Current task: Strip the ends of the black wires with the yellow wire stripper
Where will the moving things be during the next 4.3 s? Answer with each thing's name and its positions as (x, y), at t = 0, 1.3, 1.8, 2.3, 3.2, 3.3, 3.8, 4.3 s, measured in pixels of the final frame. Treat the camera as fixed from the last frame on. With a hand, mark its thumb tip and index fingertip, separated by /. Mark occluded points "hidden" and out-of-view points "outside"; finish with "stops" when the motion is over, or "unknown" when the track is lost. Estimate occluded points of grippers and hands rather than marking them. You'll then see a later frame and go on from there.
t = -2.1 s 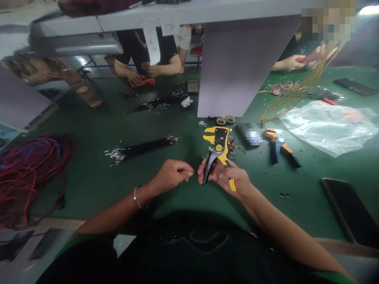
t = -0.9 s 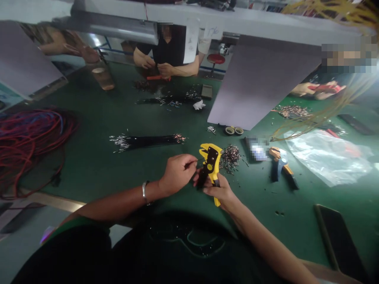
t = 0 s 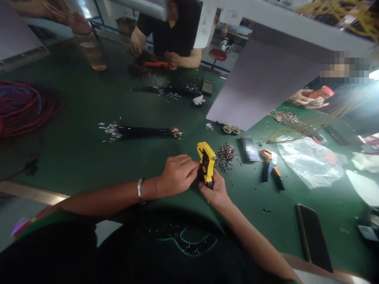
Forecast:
yellow wire stripper: (207, 164) (198, 173) (198, 173) (205, 170) (209, 171) (209, 171) (208, 169) (206, 166)
left hand: (196, 165)/(199, 172) (206, 175)/(199, 176) (207, 171)/(201, 174) (206, 174)/(202, 179) (201, 175)/(198, 176) (201, 175)/(196, 176) (200, 172)/(197, 176) (198, 169)/(198, 173)
right hand: (201, 183)/(200, 177) (203, 183)/(202, 173) (204, 182)/(204, 169) (203, 182)/(204, 177) (197, 182)/(200, 193) (196, 182)/(200, 193) (196, 180)/(200, 188) (198, 179)/(202, 184)

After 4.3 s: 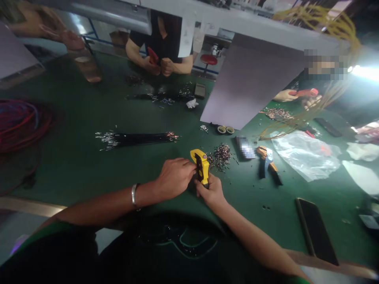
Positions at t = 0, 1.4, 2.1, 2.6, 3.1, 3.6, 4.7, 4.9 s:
yellow wire stripper: (202, 166) (191, 174) (190, 173) (190, 172) (196, 165) (222, 155) (213, 162) (210, 164)
thin black wire: hidden hidden hidden hidden hidden (184, 156) (200, 180) (201, 182)
left hand: (193, 170)/(194, 174) (195, 182)/(195, 178) (194, 181)/(193, 177) (188, 180)/(191, 175) (196, 170)/(193, 170) (184, 158)/(183, 159) (200, 181)/(200, 181) (202, 184)/(201, 184)
right hand: (195, 180)/(200, 185) (203, 181)/(202, 182) (204, 181)/(203, 178) (202, 183)/(201, 178) (195, 179)/(201, 182) (210, 169)/(212, 170) (205, 180)/(206, 173) (206, 184)/(204, 176)

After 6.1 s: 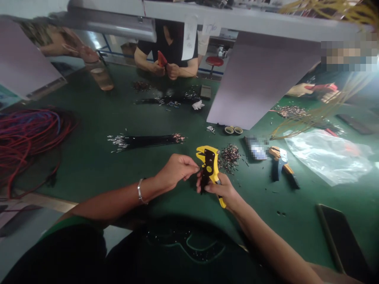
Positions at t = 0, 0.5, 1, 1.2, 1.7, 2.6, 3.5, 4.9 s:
yellow wire stripper: (210, 167) (205, 169) (206, 169) (206, 169) (208, 168) (227, 167) (229, 167) (210, 169)
thin black wire: (200, 169) hidden hidden hidden hidden (207, 181) (209, 183) hidden
left hand: (198, 169)/(198, 172) (194, 170)/(194, 179) (197, 171)/(193, 179) (196, 172)/(193, 181) (197, 171)/(193, 179) (204, 184)/(200, 190) (205, 184)/(208, 186) (192, 169)/(194, 176)
right hand: (205, 189)/(200, 177) (203, 189)/(202, 185) (203, 189)/(203, 187) (205, 188)/(204, 185) (204, 187)/(205, 185) (209, 182)/(210, 177) (211, 181)/(212, 180) (204, 190)/(201, 180)

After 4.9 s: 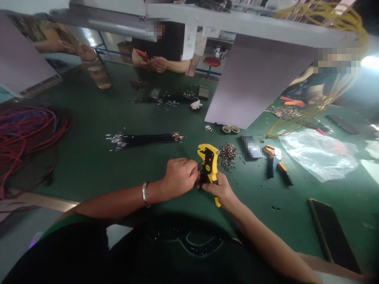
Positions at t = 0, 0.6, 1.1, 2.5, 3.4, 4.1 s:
yellow wire stripper: (209, 166) (206, 166) (202, 174) (206, 168) (210, 165) (209, 165)
left hand: (191, 166)/(193, 173) (196, 170)/(197, 178) (199, 174)/(192, 184) (198, 170)/(201, 174) (198, 165)/(197, 167) (199, 165)/(198, 167)
right hand: (203, 187)/(201, 177) (204, 184)/(204, 179) (207, 184)/(207, 173) (198, 183)/(202, 184) (200, 178)/(202, 176) (200, 181)/(200, 174)

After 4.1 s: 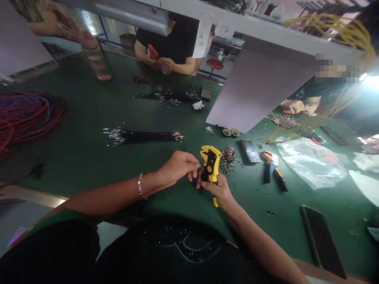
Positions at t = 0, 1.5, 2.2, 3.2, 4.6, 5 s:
yellow wire stripper: (211, 166) (206, 167) (220, 161) (211, 165) (209, 165) (202, 171)
left hand: (201, 166)/(200, 168) (200, 171)/(199, 173) (198, 166)/(197, 168) (203, 162)/(201, 162) (197, 168)/(200, 173) (207, 173)/(203, 173)
right hand: (201, 182)/(201, 175) (199, 183)/(203, 183) (208, 173)/(211, 172) (204, 182)/(204, 175) (202, 182)/(204, 178) (206, 185)/(207, 170)

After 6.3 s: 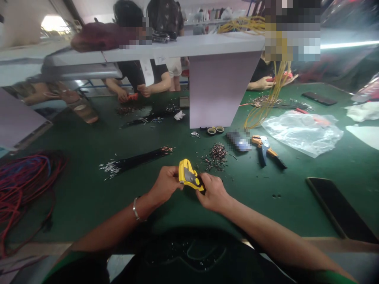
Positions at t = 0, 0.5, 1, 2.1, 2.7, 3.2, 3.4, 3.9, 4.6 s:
left hand: (185, 184)/(186, 182) (185, 181)/(185, 180) (187, 177)/(185, 178) (186, 175)/(183, 180) (186, 175)/(183, 180) (186, 177)/(184, 182) (186, 178)/(186, 181) (185, 180)/(188, 181) (182, 182)/(183, 187)

